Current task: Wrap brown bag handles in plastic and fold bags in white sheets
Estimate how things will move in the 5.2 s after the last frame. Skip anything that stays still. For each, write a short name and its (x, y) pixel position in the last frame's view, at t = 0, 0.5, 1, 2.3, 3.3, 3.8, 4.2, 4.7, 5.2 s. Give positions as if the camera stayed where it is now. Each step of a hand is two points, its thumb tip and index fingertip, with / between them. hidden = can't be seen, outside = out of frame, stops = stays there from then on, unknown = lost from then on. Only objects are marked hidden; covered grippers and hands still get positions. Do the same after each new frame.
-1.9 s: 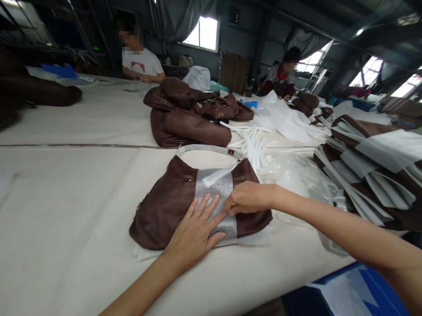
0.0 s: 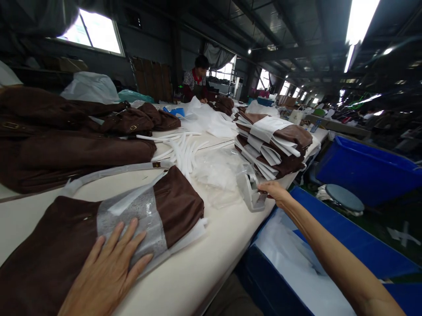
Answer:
piece of clear tape: hidden (265, 205) (267, 210) (122, 229) hidden hidden hidden (123, 242) (122, 229)
right hand: (255, 185)/(261, 191) (269, 203)/(271, 208) (265, 210)/(272, 219) (116, 226)/(126, 223) unknown

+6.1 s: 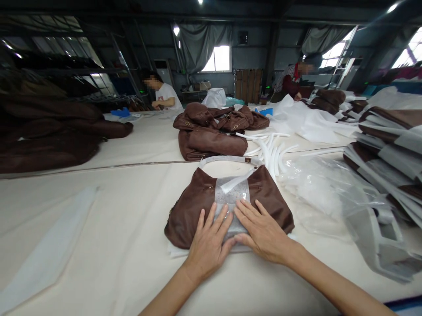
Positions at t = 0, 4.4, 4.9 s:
right hand: (236, 235)/(233, 208) (218, 148)/(221, 141) (218, 151)/(219, 152)

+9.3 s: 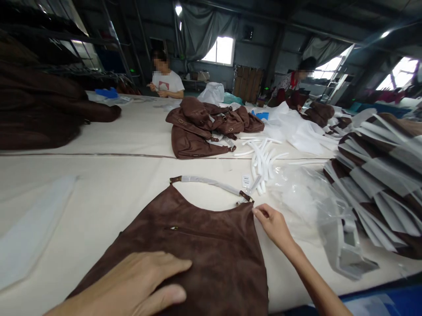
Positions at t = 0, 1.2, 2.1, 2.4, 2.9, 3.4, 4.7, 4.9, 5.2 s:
brown leather shoulder bag: (188, 259) (187, 261) (172, 256) (182, 236) (175, 247) (179, 234) (168, 268) (167, 275) (169, 275)
small white wrapping sheet: hidden hidden hidden hidden hidden (302, 207) (273, 236) (273, 224) (271, 227)
right hand: (253, 212)/(254, 217) (257, 207)/(257, 203) (235, 259)/(238, 233) (276, 247)/(269, 238) (305, 213)/(298, 208) (302, 214)/(299, 218) (283, 242)/(284, 246) (283, 227)/(285, 230) (277, 216)/(270, 220)

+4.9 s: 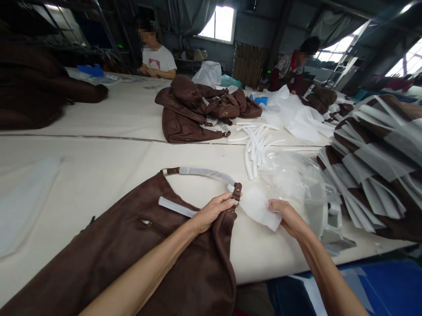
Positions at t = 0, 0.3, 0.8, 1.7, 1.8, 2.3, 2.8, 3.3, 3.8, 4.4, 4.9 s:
brown leather shoulder bag: (148, 250) (151, 250) (156, 243) (159, 241) (155, 244) (140, 249) (129, 273) (130, 274) (146, 247) (155, 233) (156, 230)
small white wrapping sheet: (258, 206) (256, 209) (257, 210) (254, 207) (255, 201) (238, 202) (230, 203) (231, 199) (232, 198) (222, 193) (222, 194)
left hand: (238, 201)/(243, 197) (237, 202)/(242, 198) (238, 201)/(242, 198) (235, 199)/(235, 206) (236, 198)/(236, 207) (233, 200)/(234, 208) (233, 204)/(231, 197) (230, 196)/(227, 192) (231, 195)/(227, 193) (226, 195)/(225, 193) (229, 194)/(230, 197)
right hand: (269, 209)/(270, 212) (263, 198)/(256, 202) (268, 203)/(253, 200) (260, 208)/(257, 208) (258, 202)/(258, 203) (239, 194)/(235, 202) (234, 198)/(232, 199) (236, 197)/(236, 200) (247, 190)/(237, 194) (231, 193)/(230, 201) (231, 193)/(229, 201)

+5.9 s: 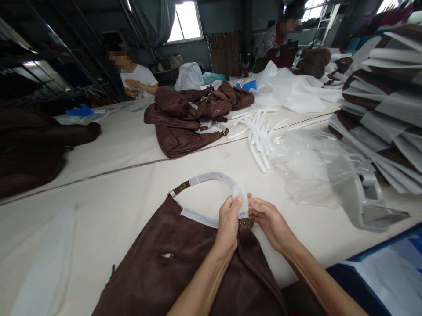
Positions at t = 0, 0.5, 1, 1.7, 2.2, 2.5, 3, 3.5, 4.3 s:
brown leather shoulder bag: (178, 268) (179, 268) (186, 259) (210, 223) (213, 222) (215, 223) (183, 260) (185, 254) (185, 253)
small white wrapping sheet: (241, 204) (245, 204) (250, 198) (260, 201) (259, 202) (260, 202) (258, 208) (258, 206) (253, 208)
piece of clear tape: hidden hidden hidden hidden (396, 200) (401, 230) (297, 225) (260, 209) (256, 209)
left hand: (246, 196)/(248, 196) (247, 198)/(253, 198) (252, 201)/(254, 208) (265, 202)/(263, 213) (263, 202)/(262, 211) (264, 202)/(261, 211) (260, 206)/(264, 215) (259, 207)/(265, 217) (255, 205)/(261, 213)
right hand: (251, 202)/(247, 208) (247, 208)/(249, 210) (251, 208)/(253, 211) (390, 191)/(394, 204) (407, 198)/(409, 206) (404, 223)/(408, 233) (303, 221)/(305, 228) (264, 209)/(271, 215) (259, 210)/(260, 216)

